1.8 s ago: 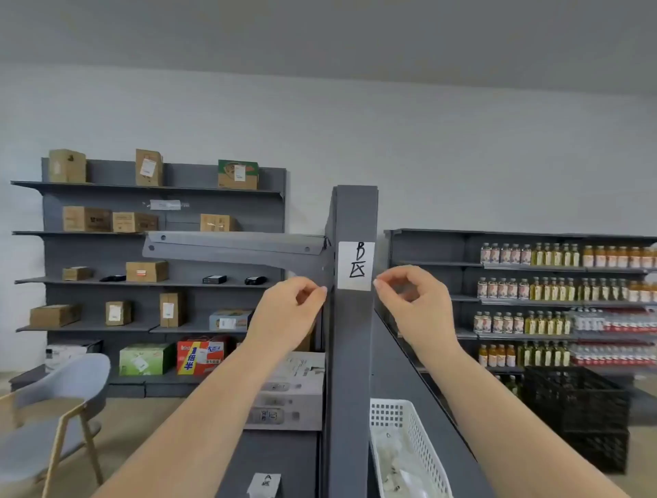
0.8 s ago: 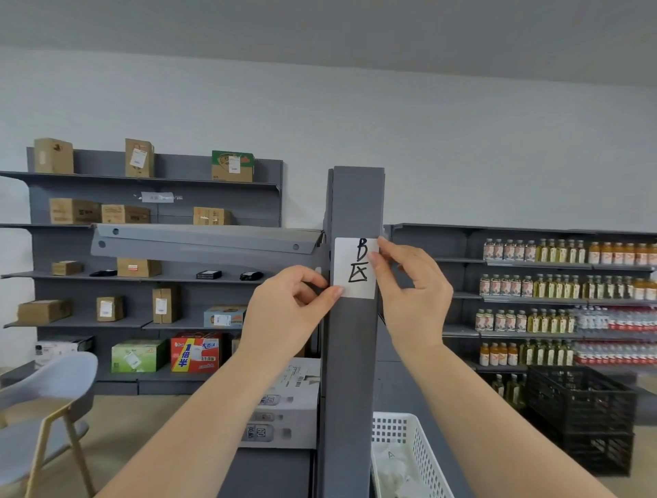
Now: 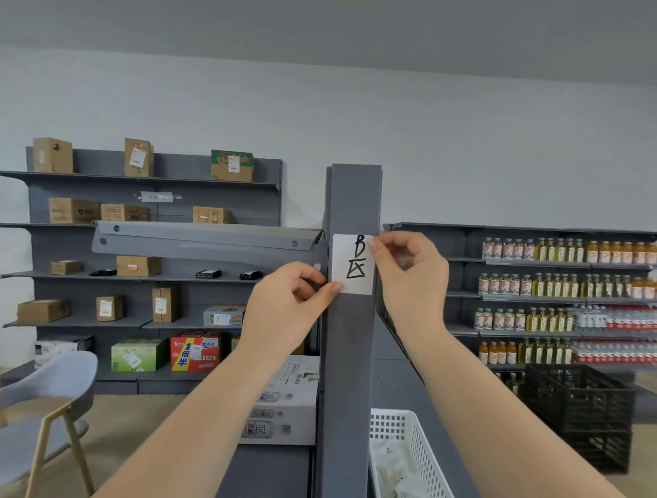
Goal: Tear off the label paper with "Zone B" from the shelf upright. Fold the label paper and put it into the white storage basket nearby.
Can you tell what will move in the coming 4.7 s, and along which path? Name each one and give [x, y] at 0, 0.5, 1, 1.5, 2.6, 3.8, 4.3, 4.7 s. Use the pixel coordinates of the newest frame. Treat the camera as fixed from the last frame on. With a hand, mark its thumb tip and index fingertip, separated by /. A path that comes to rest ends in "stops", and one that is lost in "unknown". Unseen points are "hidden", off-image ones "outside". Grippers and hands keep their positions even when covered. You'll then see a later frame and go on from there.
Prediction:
white "Zone B" label paper: [353, 264] [353, 265] [354, 264] [354, 276] [387, 409] [429, 482] outside outside
left hand: [339, 281]/[325, 283] [338, 281]/[323, 281] [333, 281]/[326, 282] [313, 272]/[317, 258] [387, 409]/[407, 406] [426, 474]/[430, 478] [444, 496]/outside outside
right hand: [373, 238]/[378, 238] [374, 237]/[376, 235] [375, 237]/[372, 242] [380, 254]/[376, 263] [407, 386]/[402, 376] [433, 483]/[428, 479] outside outside

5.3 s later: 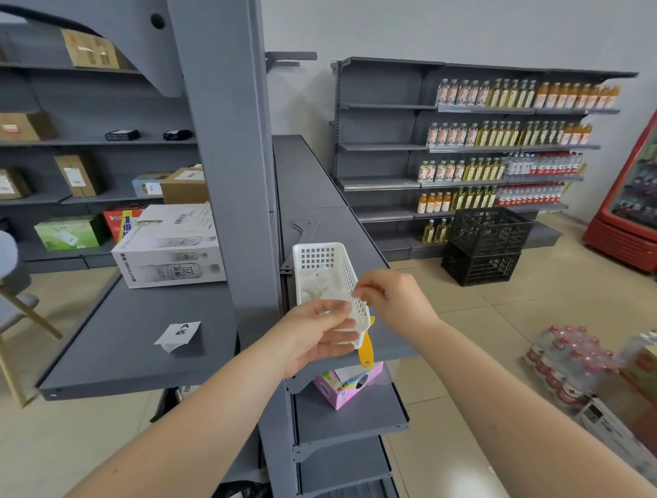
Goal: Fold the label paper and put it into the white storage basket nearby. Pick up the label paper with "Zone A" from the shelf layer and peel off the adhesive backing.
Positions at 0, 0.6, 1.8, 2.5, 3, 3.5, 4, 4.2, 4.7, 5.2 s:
white "Zone B" label paper: [359, 297] [325, 303] hidden hidden hidden hidden hidden hidden hidden hidden
white "Zone A" label paper: [178, 335] [178, 335] [173, 337] [174, 337] [162, 322] [161, 322] [199, 335] [207, 330] [239, 305] [364, 289]
white adhesive backing sheet: hidden hidden hidden hidden hidden hidden [186, 357] [193, 357] [199, 373] [309, 333]
left hand: [352, 309]/[353, 309] [305, 352]/[315, 346] [122, 383]/[133, 366] [132, 377]/[143, 363] [151, 349]/[166, 332] [156, 344]/[167, 332] [179, 362]/[185, 354] [179, 369]/[181, 365] [191, 379]/[192, 363] [320, 340]/[317, 332]
right hand: [358, 290]/[356, 293] [329, 303]/[319, 302] [164, 351]/[160, 332] [172, 344]/[164, 344] [161, 344]/[147, 340] [161, 343]/[154, 338] [217, 328]/[206, 326] [226, 321]/[217, 319] [261, 310]/[254, 309] [386, 295]/[391, 288]

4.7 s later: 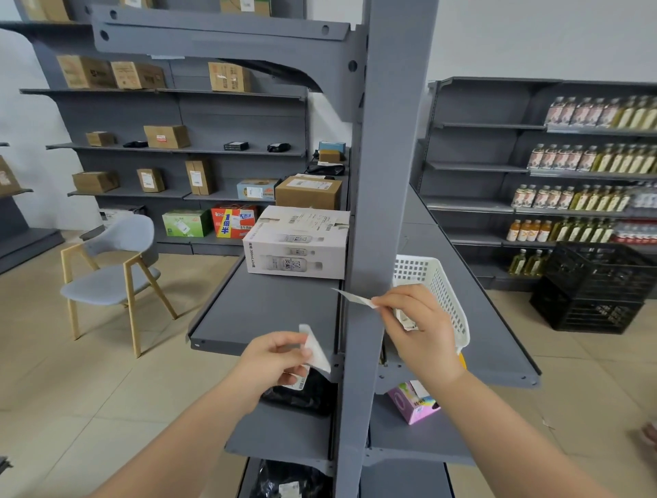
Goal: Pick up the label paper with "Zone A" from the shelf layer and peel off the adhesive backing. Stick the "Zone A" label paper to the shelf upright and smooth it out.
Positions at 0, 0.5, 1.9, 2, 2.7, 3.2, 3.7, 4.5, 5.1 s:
white "Zone A" label paper: [355, 298] [475, 303] [469, 302] [465, 302] [456, 301] [432, 247] [403, 96] [398, 52] [400, 48]
white adhesive backing sheet: [314, 350] [414, 336] hidden hidden hidden hidden hidden hidden hidden
left hand: [309, 354]/[309, 341] [425, 343]/[421, 335] [459, 290]/[469, 301] [454, 293]/[465, 300] [443, 310]/[455, 301] [416, 274]/[416, 286] [382, 124]/[393, 141] [377, 84]/[381, 106] [379, 2]/[349, 15]
right hand: [381, 304]/[376, 302] [500, 312]/[506, 305] [478, 323]/[486, 303] [465, 327]/[479, 300] [470, 274]/[466, 283] [450, 219]/[445, 227] [419, 60]/[420, 59] [420, 8]/outside outside

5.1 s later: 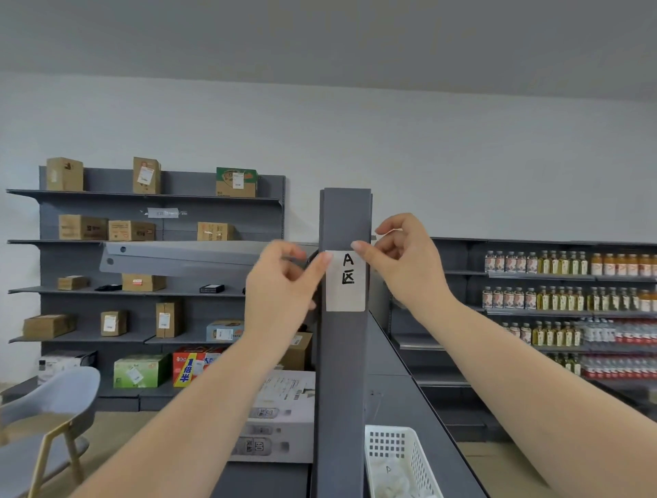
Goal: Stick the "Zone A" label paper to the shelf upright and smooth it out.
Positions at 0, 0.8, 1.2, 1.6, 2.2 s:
left hand: [328, 254]/[307, 258] [347, 245]/[316, 195] [338, 277]/[318, 220] [350, 311]/[318, 229] [335, 309]/[319, 234]
right hand: [354, 243]/[377, 234] [358, 243]/[370, 240] [356, 277]/[370, 257] [347, 305]/[369, 286] [362, 306]/[368, 287]

